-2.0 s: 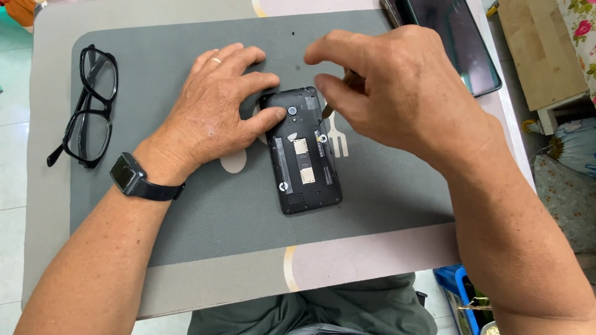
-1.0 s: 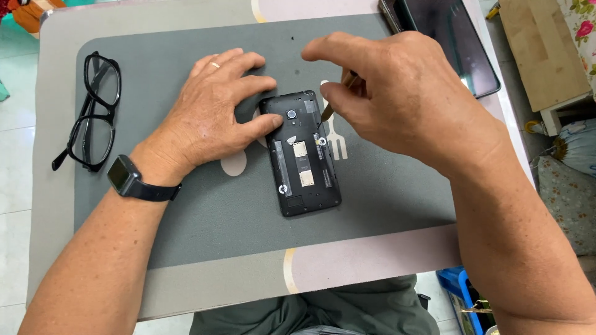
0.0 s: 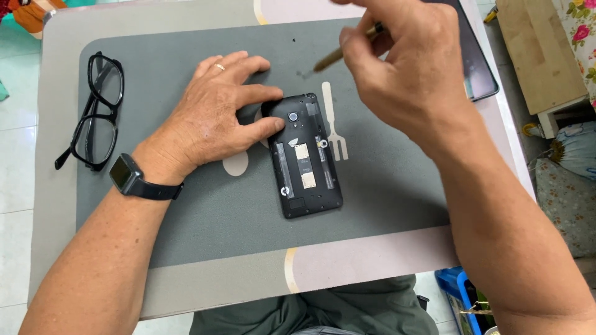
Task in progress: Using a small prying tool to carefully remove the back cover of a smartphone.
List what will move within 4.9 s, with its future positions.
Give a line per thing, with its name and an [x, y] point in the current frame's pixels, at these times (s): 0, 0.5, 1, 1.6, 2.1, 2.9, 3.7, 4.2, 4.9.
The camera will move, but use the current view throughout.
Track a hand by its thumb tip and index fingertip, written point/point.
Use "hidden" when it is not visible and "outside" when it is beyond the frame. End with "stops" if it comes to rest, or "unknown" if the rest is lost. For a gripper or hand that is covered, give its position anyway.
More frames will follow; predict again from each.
small brown-handled screwdriver: [343, 52] [340, 39] [342, 40] [353, 30] [343, 36] [357, 26] [364, 45] [356, 128] [356, 166]
tiny black screw: hidden [295, 50] [300, 50] [318, 44] [304, 49] hidden [297, 53] hidden hidden
left hand: [278, 124]/[280, 98] [272, 72]/[272, 66] [293, 58]/[297, 52] [287, 50]/[293, 55] [294, 56]/[299, 49] [287, 43]/[294, 48] [272, 105]/[272, 103] [289, 133]/[281, 107] [302, 163]/[290, 88]
right hand: [351, 30]/[336, 8] [361, 22]/[351, 1] [360, 24]/[349, 3] [376, 14]/outside [359, 22]/outside [372, 2]/outside [361, 25]/[379, 36] [354, 102]/[333, 86] [350, 135]/[330, 139]

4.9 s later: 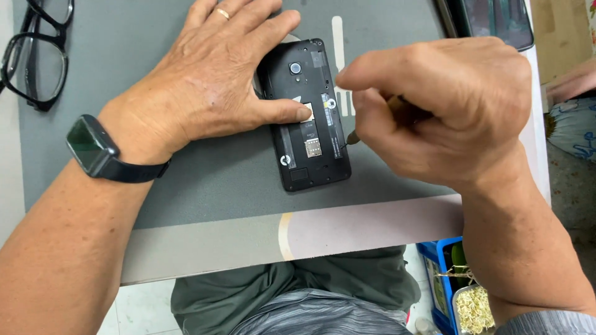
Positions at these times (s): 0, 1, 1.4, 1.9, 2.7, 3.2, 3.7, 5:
small brown-handled screwdriver: [377, 119] [378, 121] [378, 132] [377, 147] [385, 141] [381, 140] [372, 128] [376, 128]
left hand: [303, 117]/[294, 19] [302, 115]/[290, 41] [298, 110]/[289, 40] [298, 111]/[289, 41] [299, 111]/[288, 45] [298, 109]/[289, 41] [297, 111]/[288, 42] [292, 112]/[291, 26]
right hand: [373, 79]/[348, 82] [371, 86]/[345, 103] [367, 104]/[350, 137] [408, 118]/[379, 131] [414, 106]/[386, 116] [385, 105]/[372, 113] [351, 96]/[352, 96] [377, 104]/[348, 107]

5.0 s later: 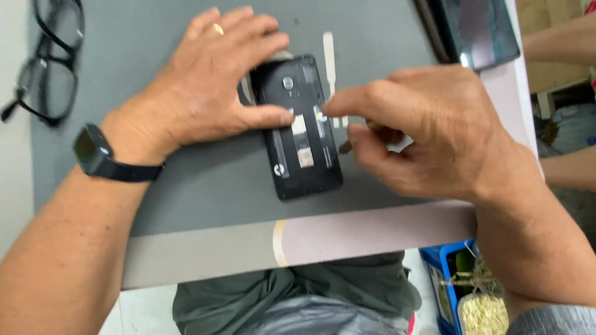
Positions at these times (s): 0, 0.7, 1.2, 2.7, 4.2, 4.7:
small brown-handled screwdriver: [361, 138] [357, 143] [359, 142] [370, 129] [350, 13] [354, 12]
left hand: [286, 122]/[284, 41] [289, 121]/[284, 53] [289, 122]/[286, 56] [290, 121]/[285, 55] [286, 23]/outside [291, 23]/[295, 6]
right hand: [363, 115]/[334, 118] [376, 125]/[327, 119] [372, 123]/[333, 118] [384, 108]/[344, 93] [376, 1]/[371, 13] outside

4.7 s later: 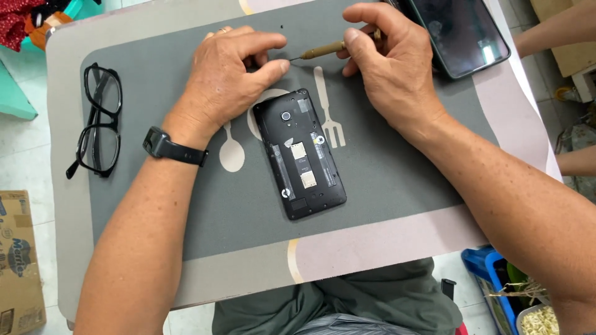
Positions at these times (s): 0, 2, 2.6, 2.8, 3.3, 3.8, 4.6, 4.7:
small brown-handled screwdriver: [335, 47] hidden [381, 188] [374, 190] [363, 199] [354, 201] [354, 195] [347, 201]
left hand: [285, 64]/[286, 49] [265, 106]/[260, 100] [277, 121]/[268, 89] [278, 121]/[267, 89] [278, 120]/[270, 93] stops

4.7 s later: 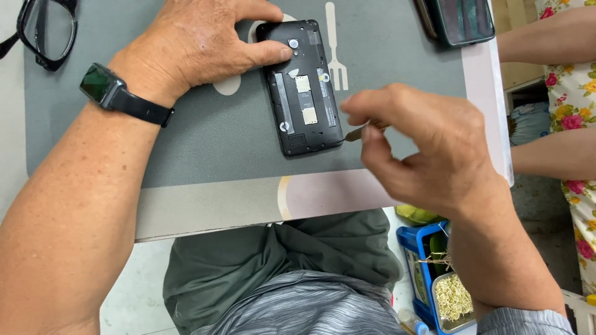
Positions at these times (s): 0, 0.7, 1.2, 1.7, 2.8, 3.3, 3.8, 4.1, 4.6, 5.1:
small brown-handled screwdriver: [369, 128] [371, 146] [385, 146] [383, 159] [396, 10] outside outside outside outside [339, 2]
black smartphone with exposed back: [302, 87] [305, 100] [307, 106] [308, 107] stops
left hand: [286, 53]/[277, 21] [292, 65]/[284, 35] [293, 68]/[286, 40] [290, 69]/[287, 41] [280, 40]/[277, 34] [287, 6]/outside outside/[303, 5] outside/[301, 8] outside [246, 5]/[248, 2]
right hand: [374, 118]/[349, 110] [375, 138]/[343, 120] [366, 131]/[367, 114] [394, 140]/[366, 136] outside outside outside outside outside [383, 11]/[372, 26]

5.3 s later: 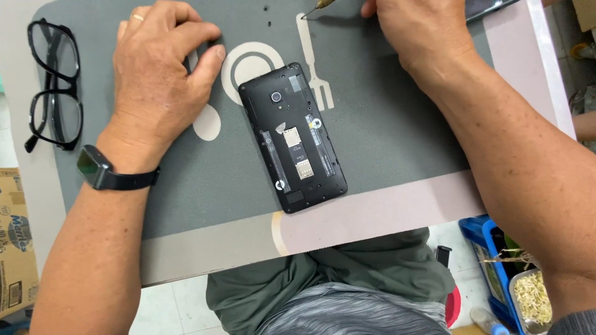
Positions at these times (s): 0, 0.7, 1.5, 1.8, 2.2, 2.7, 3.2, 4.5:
small brown-handled screwdriver: [324, 3] outside outside [293, 50] [287, 48] [280, 42] [259, 46] [271, 28]
left hand: [217, 48]/[216, 37] [215, 61]/[215, 45] [252, 111]/[244, 50] [256, 119]/[249, 63] [256, 119]/[248, 60] [261, 118]/[249, 55] stops
right hand: outside/[370, 16] outside outside outside outside [269, 4]/outside [247, 23]/[215, 15] [273, 21]/outside

